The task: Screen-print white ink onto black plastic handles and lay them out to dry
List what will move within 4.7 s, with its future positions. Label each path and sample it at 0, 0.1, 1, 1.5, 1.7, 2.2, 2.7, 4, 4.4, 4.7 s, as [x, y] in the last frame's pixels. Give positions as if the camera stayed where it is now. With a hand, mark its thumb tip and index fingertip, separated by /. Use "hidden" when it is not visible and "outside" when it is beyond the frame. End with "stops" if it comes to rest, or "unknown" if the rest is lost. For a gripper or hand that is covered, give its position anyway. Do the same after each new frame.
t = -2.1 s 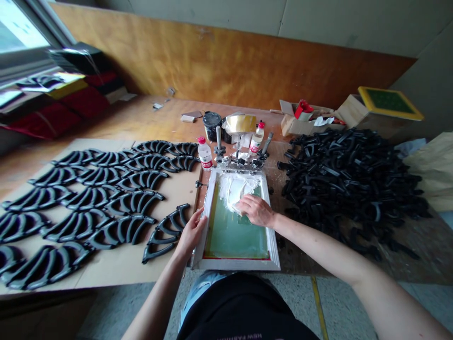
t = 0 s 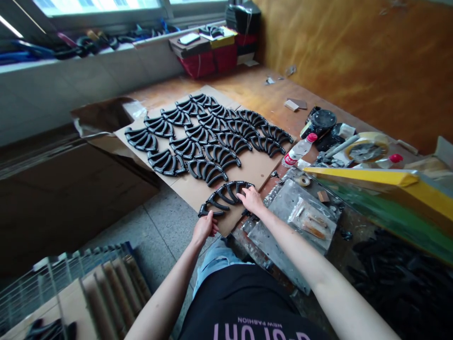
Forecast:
screen printing frame: [382, 194] [382, 194] [382, 194] [382, 194] [382, 194] [382, 194] [382, 194] [382, 194] [346, 220] [296, 236]
bunch of black handles: [231, 191] [231, 189] [229, 188] [245, 169] [257, 157] [260, 158] [266, 162] stops
black plastic handle: [217, 203] [217, 203] [216, 200] [231, 179] [243, 162] [248, 160] hidden hidden hidden hidden
black plastic handle: [210, 212] [211, 211] [209, 211] [214, 206] [215, 204] [215, 204] hidden [295, 230] stops
right hand: [238, 195]/[242, 191] [237, 197]/[240, 188] [221, 206]/[225, 197] [234, 186]/[238, 179] [243, 167]/[250, 164] [245, 163]/[252, 162] [281, 192]/[279, 186] [309, 214]/[308, 203] [322, 221]/[323, 215] [363, 213]/[377, 202]

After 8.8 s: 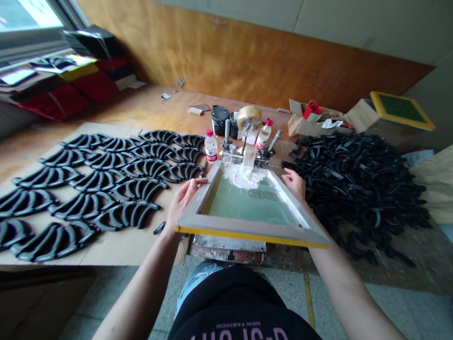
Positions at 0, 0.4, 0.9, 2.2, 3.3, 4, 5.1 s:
screen printing frame: [248, 203] [239, 212] [239, 213] [223, 166] [244, 163] [238, 211] [245, 201]
small wooden squeegee: [249, 156] [247, 172] [244, 191] [248, 149] [248, 149] [246, 168] [253, 151]
left hand: [197, 182]/[207, 184] [210, 209]/[207, 201] [210, 209]/[207, 203] unknown

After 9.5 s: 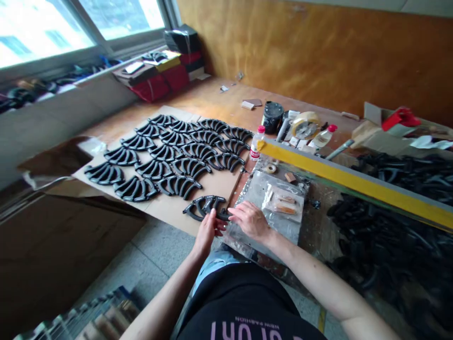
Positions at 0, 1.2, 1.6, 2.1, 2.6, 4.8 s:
black plastic handle: [220, 204] [216, 198] [235, 177] [231, 178] [232, 179] [233, 183]
black plastic handle: [210, 203] [207, 198] [227, 174] [224, 175] [226, 176] [225, 179]
black plastic handle: [201, 206] [199, 202] [220, 175] stops
black plastic handle: [193, 212] [189, 208] [209, 178] [208, 176] [210, 177] [211, 178]
black plastic handle: [222, 214] [180, 217] [199, 183] [198, 179] [200, 180] [206, 180]
left hand: [215, 210]/[221, 221] [190, 216]/[194, 227] [210, 189]/[210, 195] [205, 189]/[208, 192] [206, 190]/[207, 190] [210, 194]/[206, 190]
right hand: [229, 219]/[228, 213] [195, 221]/[198, 213] [213, 192]/[216, 186] [209, 187]/[212, 186] [210, 188]/[214, 185] [346, 246]/[355, 238]

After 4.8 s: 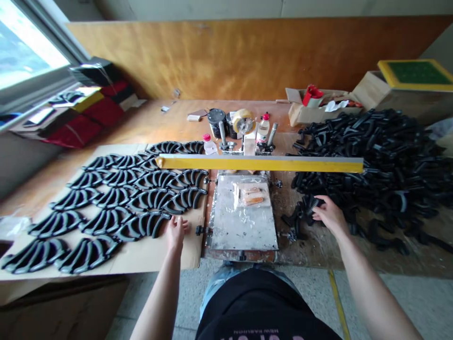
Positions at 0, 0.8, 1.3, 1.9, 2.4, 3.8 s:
screen printing frame: [258, 164] [253, 166] [250, 201] [245, 212] [247, 213] [227, 170]
small wooden squeegee: [249, 146] [249, 146] [249, 146] [248, 174] [247, 196] [247, 150]
black plastic handle: [314, 207] [241, 197] hidden hidden hidden [180, 234]
left hand: [182, 218]/[177, 216] [186, 167]/[195, 163] [192, 184]/[206, 185] [216, 212]/[213, 204] [215, 212]/[213, 204] [186, 231]/[187, 245]
right hand: [309, 207]/[313, 198] [238, 205]/[235, 191] [276, 175]/[275, 169] [247, 179]/[246, 180] [248, 198]/[246, 199] [292, 216]/[283, 214]

